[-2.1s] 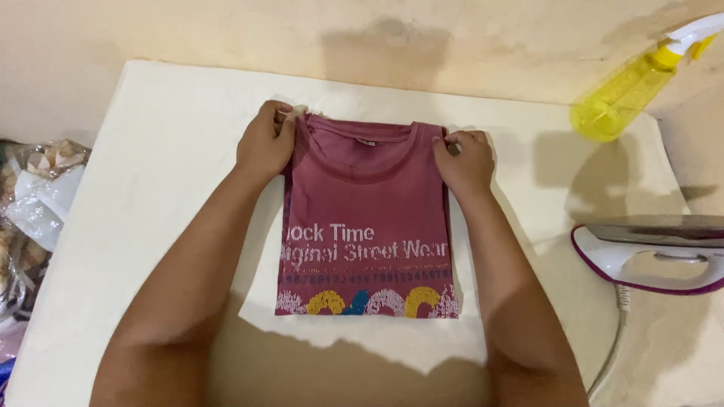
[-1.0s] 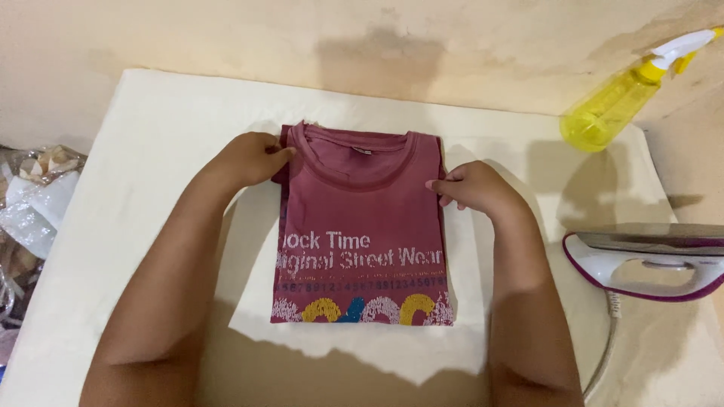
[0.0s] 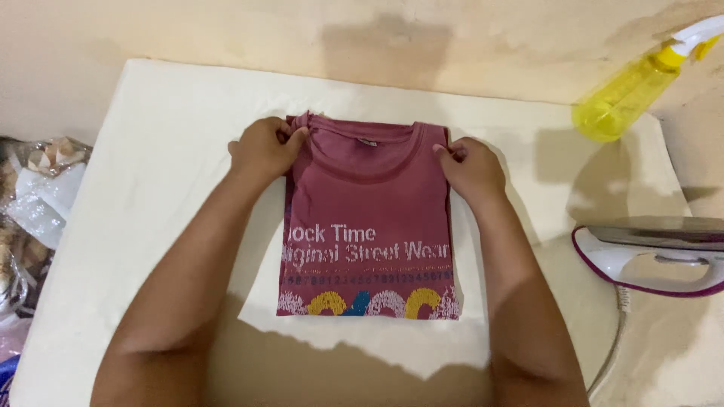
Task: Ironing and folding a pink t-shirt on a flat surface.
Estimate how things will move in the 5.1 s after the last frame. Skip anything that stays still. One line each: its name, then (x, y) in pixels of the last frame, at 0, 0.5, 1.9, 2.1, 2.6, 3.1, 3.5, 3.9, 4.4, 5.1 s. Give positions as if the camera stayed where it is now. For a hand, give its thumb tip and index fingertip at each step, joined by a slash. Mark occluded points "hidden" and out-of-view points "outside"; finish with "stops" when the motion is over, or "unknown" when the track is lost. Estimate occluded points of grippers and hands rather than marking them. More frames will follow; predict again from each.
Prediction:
white and magenta clothes iron: (658, 253) (658, 253) (658, 253) (658, 253) (658, 253) (658, 253) (654, 256) (648, 221) (365, 247) (356, 265)
left hand: (307, 132)/(292, 137) (298, 127)/(290, 129) (355, 171)/(352, 148) (355, 170)/(349, 150) (355, 169)/(357, 135) (360, 171)/(360, 135) (396, 250)/(400, 203) (394, 274)/(409, 261) (330, 149)/(332, 123) (333, 147)/(334, 122)
right hand: (436, 149)/(446, 149) (437, 143)/(448, 144) (359, 180)/(381, 136) (362, 181)/(382, 136) (653, 194)/(685, 174) outside (667, 283)/(680, 276) (700, 226)/(708, 208) (344, 226)/(386, 224) (327, 263)/(369, 245)

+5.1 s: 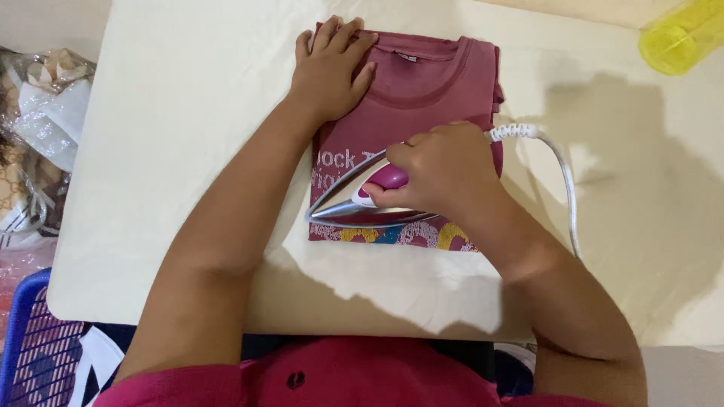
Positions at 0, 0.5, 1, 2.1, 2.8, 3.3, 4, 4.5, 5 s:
white and magenta clothes iron: (405, 184) (411, 203) (445, 249) (689, 130) (651, 96) (633, 88) stops
left hand: (372, 65)/(374, 35) (371, 65)/(373, 36) (371, 68)/(372, 39) (376, 67)/(378, 38) (368, 55)/(370, 31) (331, 140)/(309, 156) (325, 156)/(312, 162) (330, 147)/(313, 142) (324, 148)/(316, 152)
right hand: (367, 187)/(411, 170) (375, 219)/(422, 205) (408, 271)/(460, 261) outside (679, 120)/(692, 110) (497, 145)/(496, 149) (478, 165)/(485, 171) (473, 162)/(483, 158) (478, 162)/(482, 170)

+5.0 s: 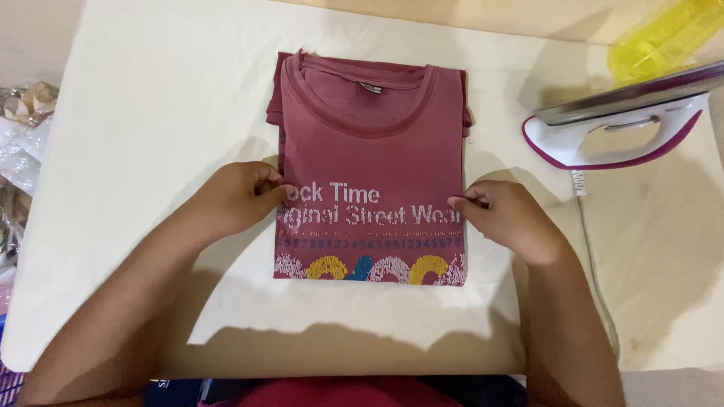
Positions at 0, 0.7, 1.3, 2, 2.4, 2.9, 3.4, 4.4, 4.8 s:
folded pink printed t-shirt: (372, 170) (376, 174) (368, 171) (375, 171) (372, 173) (371, 174) (373, 177) (372, 186) (371, 184)
left hand: (291, 189)/(284, 191) (302, 233)/(271, 240) (291, 250)/(258, 259) (291, 227)/(274, 240) (288, 230)/(268, 239) (282, 273)/(281, 274) (281, 279)/(274, 283) (290, 269)/(252, 280) (328, 251)/(330, 181)
right hand: (457, 198)/(463, 204) (441, 133)/(442, 140) (300, 41)/(298, 44) (301, 59)/(306, 61) (306, 53)/(307, 53) (305, 59)/(304, 62) (308, 61)/(306, 64) (307, 69)/(305, 63) (315, 39)/(308, 23)

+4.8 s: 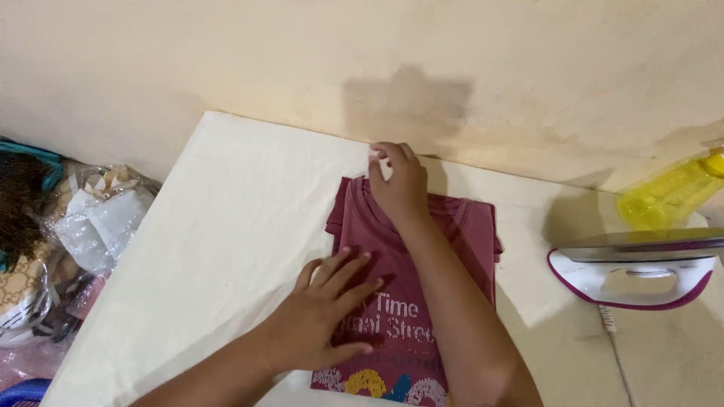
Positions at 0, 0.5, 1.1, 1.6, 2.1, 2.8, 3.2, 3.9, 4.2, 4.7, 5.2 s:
white and magenta clothes iron: (636, 270) (636, 270) (636, 270) (636, 270) (636, 270) (632, 252) (632, 232) (519, 227) (488, 238) (462, 251) (444, 257)
left hand: (371, 349)/(379, 281) (367, 363)/(373, 281) (384, 278)/(384, 231) (403, 253)/(397, 210) (399, 257)/(404, 223) (446, 359)/(476, 330) (444, 374)/(469, 349) stops
right hand: (374, 159)/(371, 148) (586, 130)/(588, 115) (432, 234)/(449, 198) (428, 251)/(455, 214) (717, 290)/outside (648, 283)/(678, 272) (649, 259)/(672, 243) (565, 235)/(552, 203) (523, 237)/(506, 216) (457, 256)/(469, 214) (438, 255)/(471, 237)

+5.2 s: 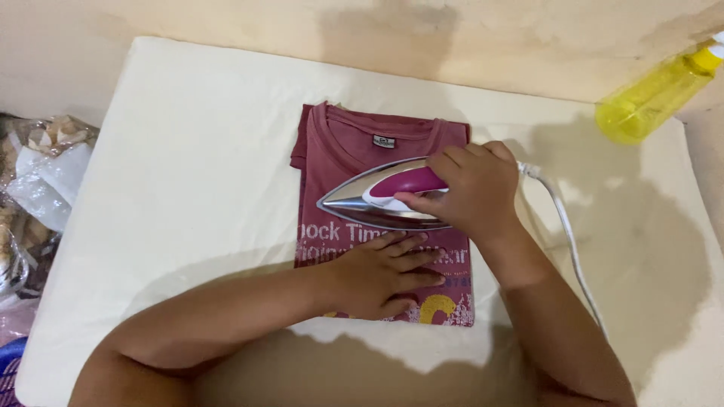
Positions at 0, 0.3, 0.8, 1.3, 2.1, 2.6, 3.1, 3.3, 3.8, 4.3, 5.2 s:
white and magenta clothes iron: (405, 192) (390, 175) (379, 131) (397, 98) (428, 148) (449, 127) (449, 124) (448, 123) (404, 143) (367, 172) (385, 114)
right hand: (399, 191)/(432, 168) (375, 170)/(409, 146) (365, 108)/(409, 96) (391, 70)/(435, 73) (445, 112)/(469, 115) (468, 85)/(488, 102) (462, 88)/(486, 99) (460, 89)/(486, 96) (407, 125)/(439, 111) (348, 159)/(388, 149) (375, 67)/(415, 88)

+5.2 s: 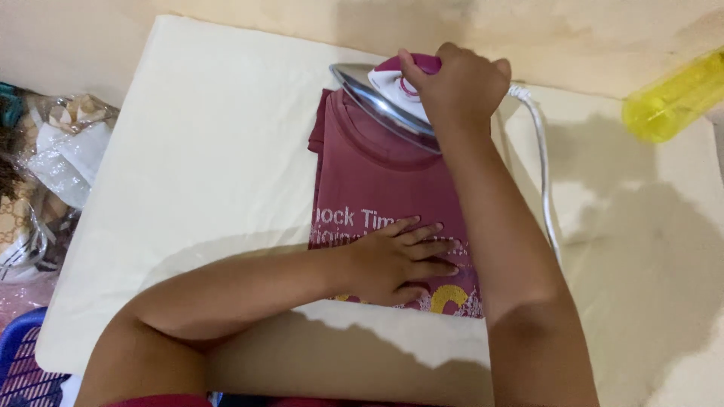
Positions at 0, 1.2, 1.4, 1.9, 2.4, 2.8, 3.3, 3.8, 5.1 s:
white and magenta clothes iron: (409, 99) (477, 107) (531, 90) (619, 103) (645, 106) stops
left hand: (425, 295)/(452, 272) (426, 292)/(454, 270) (426, 291)/(456, 270) (425, 290)/(454, 268) (426, 290)/(453, 269) (426, 290)/(452, 266) (323, 97)/(298, 66) (331, 110)/(318, 95) outside
right hand: (401, 53)/(439, 75) (511, 70)/(529, 88) (586, 77)/(571, 102) (650, 139)/(611, 133) (669, 147)/(649, 127) (687, 148)/(718, 136) outside/(723, 62) (452, 126)/(474, 125) (334, 126)/(384, 101)

